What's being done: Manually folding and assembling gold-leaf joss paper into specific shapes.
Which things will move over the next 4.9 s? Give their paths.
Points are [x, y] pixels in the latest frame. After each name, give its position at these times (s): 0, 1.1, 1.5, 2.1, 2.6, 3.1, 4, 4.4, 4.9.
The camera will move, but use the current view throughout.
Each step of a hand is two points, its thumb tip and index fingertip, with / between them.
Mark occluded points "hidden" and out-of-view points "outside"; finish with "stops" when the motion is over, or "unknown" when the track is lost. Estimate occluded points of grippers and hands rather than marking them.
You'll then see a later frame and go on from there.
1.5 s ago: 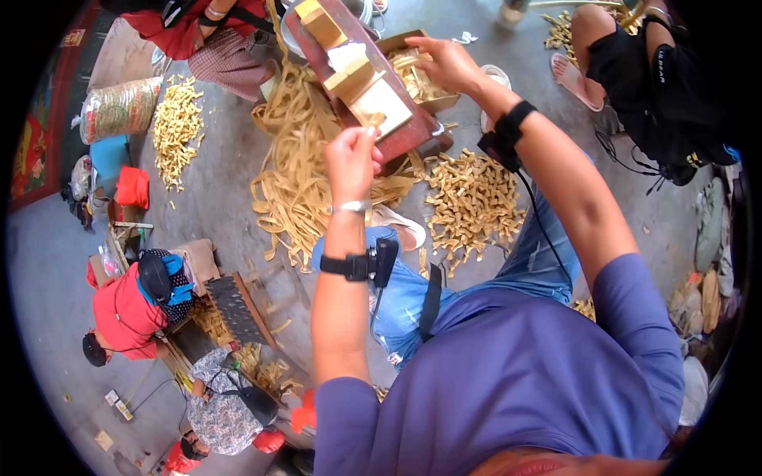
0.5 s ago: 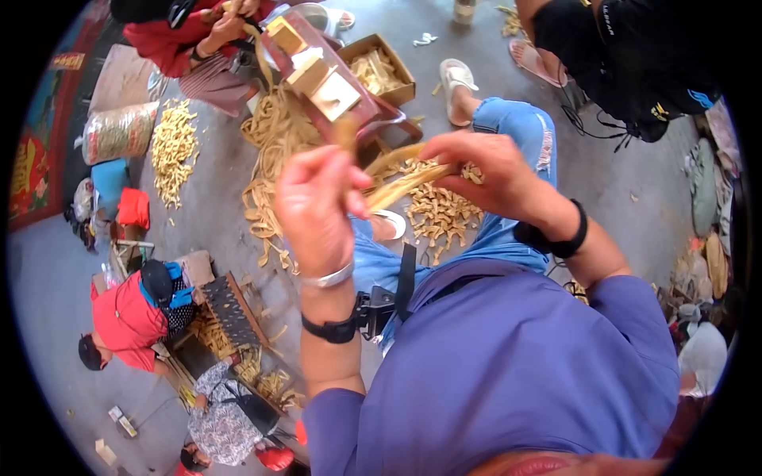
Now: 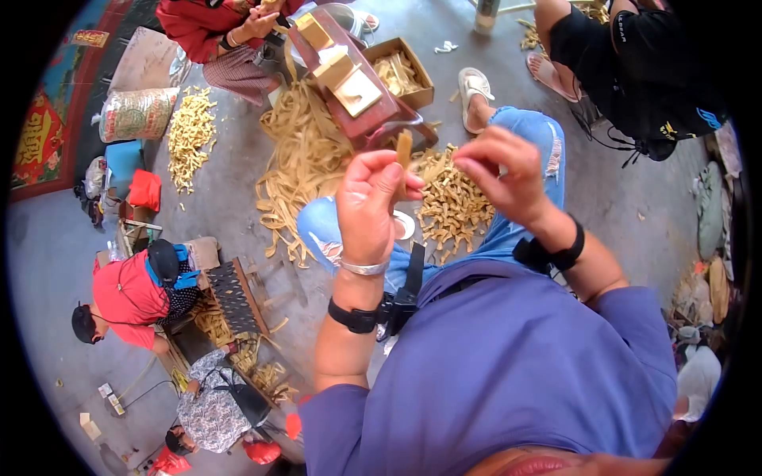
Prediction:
golden joss paper strip: [404, 150] [466, 200] [455, 208] [456, 204] [437, 201] [414, 213] [392, 212] [391, 195] [385, 188]
left hand: [394, 162]/[394, 154] [464, 218]/[459, 215] [448, 215]/[448, 208] [443, 209]/[438, 195] [421, 202]/[423, 198] [428, 221]/[423, 205] [408, 217]/[402, 207] [387, 203]/[380, 180] [353, 183]/[355, 189]
right hand: [464, 162]/[461, 153] [480, 170]/[468, 161] [462, 215]/[456, 199] [471, 205]/[467, 155] [450, 208]/[444, 198] [438, 208]/[438, 202] [421, 204]/[420, 197] [427, 193]/[425, 182] [407, 192]/[402, 181]

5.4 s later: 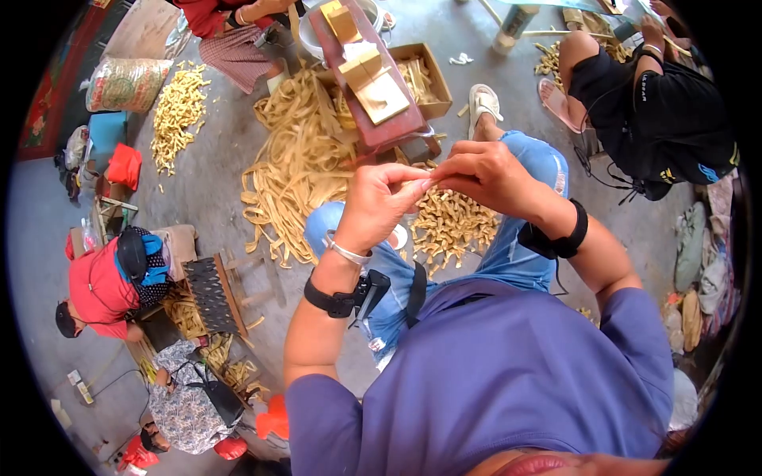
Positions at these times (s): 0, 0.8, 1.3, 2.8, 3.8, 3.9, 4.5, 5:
golden joss paper strip: [430, 180] [381, 86] [430, 73] [491, 212] [467, 239] [465, 238] [445, 239] [431, 206]
left hand: [429, 185]/[429, 180] [372, 88]/[377, 98] [385, 119]/[412, 132] [476, 212]/[481, 204] [468, 247]/[462, 235] [468, 250]/[462, 235] [417, 214]/[415, 233] [446, 211]/[443, 202]
right hand: [446, 185]/[443, 176] [398, 76]/[395, 73] [433, 57]/[428, 56] [504, 228]/[489, 223] [488, 234]/[489, 228] [490, 233]/[490, 225] [467, 252]/[466, 241] [454, 212]/[456, 204]

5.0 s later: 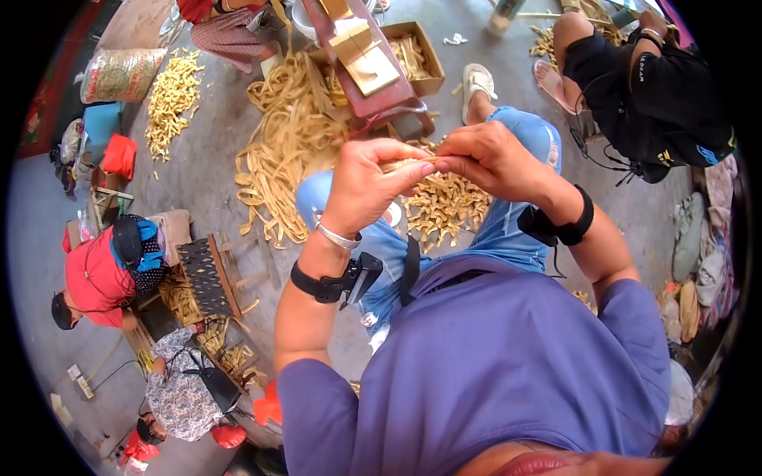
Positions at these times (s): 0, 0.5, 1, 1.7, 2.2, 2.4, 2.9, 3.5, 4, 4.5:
golden joss paper strip: [417, 163] [402, 117] [368, 61] [411, 67] [509, 156] [511, 150] [486, 186] [479, 186] [456, 190] [440, 167]
left hand: [432, 167]/[430, 159] [403, 126]/[397, 133] [361, 63]/[360, 78] [419, 102]/[439, 117] [519, 129]/[502, 121] [501, 161]/[499, 158] [481, 191]/[483, 186] [478, 208]/[471, 184] [421, 187]/[416, 189] [435, 172]/[432, 165]
right hand: [441, 168]/[444, 161] [413, 118]/[420, 114] [377, 54]/[380, 54] [421, 70]/[409, 71] [536, 181]/[530, 170] [530, 128]/[514, 124] [489, 190]/[481, 187] [489, 201]/[477, 188] [488, 198]/[483, 185] [469, 165]/[469, 158]

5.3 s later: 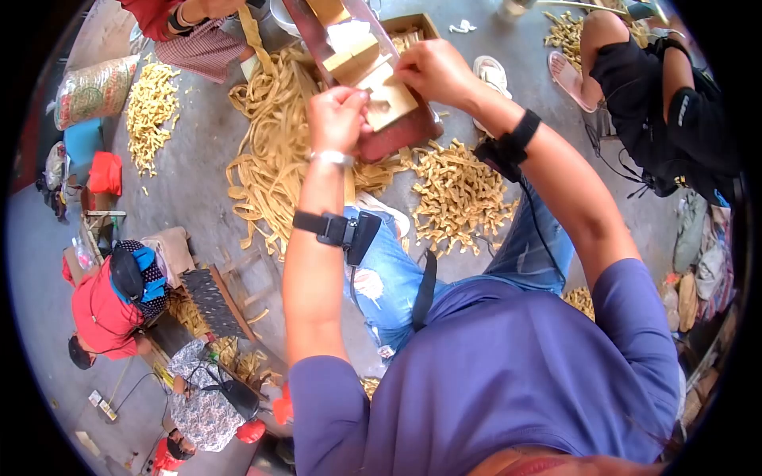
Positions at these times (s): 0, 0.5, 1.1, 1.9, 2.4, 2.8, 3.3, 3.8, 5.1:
golden joss paper strip: [379, 81] [485, 170] [543, 257] [527, 280] [512, 284] [503, 293] [512, 295] [489, 278] [415, 148]
left hand: [367, 96]/[370, 100] [462, 160]/[487, 164] [530, 270]/[527, 263] [514, 275]/[513, 272] [515, 298]/[506, 287] [483, 306]/[472, 307] [501, 294]/[492, 304] [489, 288]/[495, 257] [421, 149]/[422, 139]
right hand: [398, 74]/[399, 68] [491, 172]/[475, 164] [559, 242]/[550, 234] [538, 294]/[522, 286] [523, 294]/[514, 273] [540, 289]/[537, 281] [499, 302]/[503, 286] [513, 283]/[504, 279] [435, 156]/[433, 141]

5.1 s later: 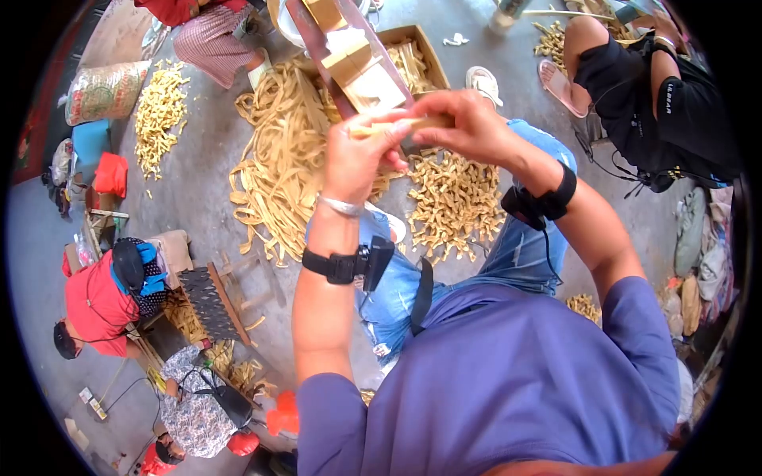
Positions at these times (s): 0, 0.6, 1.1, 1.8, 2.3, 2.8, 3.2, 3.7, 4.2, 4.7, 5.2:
golden joss paper strip: [399, 125] [368, 97] [401, 58] [515, 228] [523, 250] [526, 260] [520, 259] [509, 249] [491, 258] [479, 258] [466, 270]
left hand: [403, 124]/[406, 118] [366, 96]/[368, 98] [369, 101]/[386, 110] [502, 194]/[501, 193] [526, 258]/[526, 257] [511, 263]/[509, 260] [516, 259]/[513, 265] [509, 261]/[504, 246] [463, 262]/[460, 246] [473, 280]/[467, 234] [465, 269]/[465, 211]
right hand: [417, 131]/[415, 120] [394, 87]/[393, 83] [403, 51]/[399, 55] [542, 239]/[543, 234] [521, 235]/[513, 230] [529, 268]/[527, 255] [519, 277]/[507, 265] [521, 266]/[507, 249] [524, 260]/[522, 252] [519, 253]/[516, 242] [494, 272]/[491, 259]

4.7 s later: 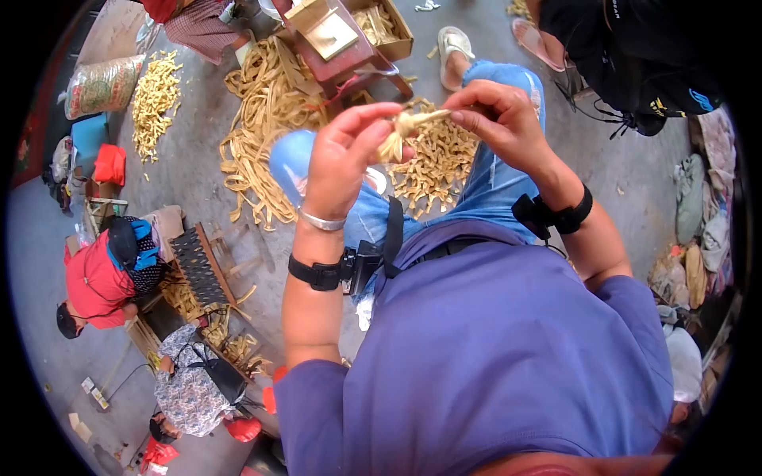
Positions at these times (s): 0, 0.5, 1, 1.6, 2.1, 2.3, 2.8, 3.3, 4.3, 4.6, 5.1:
golden joss paper strip: [408, 124] [394, 134] [393, 115] [364, 72] [321, 20] [347, 16] [405, 37] [455, 96] [440, 111] [425, 107] [413, 115]
left hand: [398, 137]/[392, 102] [385, 123]/[390, 87] [388, 115]/[393, 113] [354, 74]/[358, 79] [314, 25]/[318, 28] [320, 32]/[323, 35] [388, 52]/[413, 55] [455, 113]/[458, 103] [427, 108]/[424, 105] [383, 109]/[385, 107] [409, 119]/[404, 105]
right hand: [454, 121]/[449, 110] [424, 134]/[416, 116] [416, 117]/[411, 106] [384, 70]/[376, 64] [330, 15]/[333, 14] [338, 4]/[342, 7] [413, 32]/[401, 35] [467, 84]/[462, 77] [455, 117]/[439, 95] [458, 111]/[451, 103] [436, 112]/[434, 107]

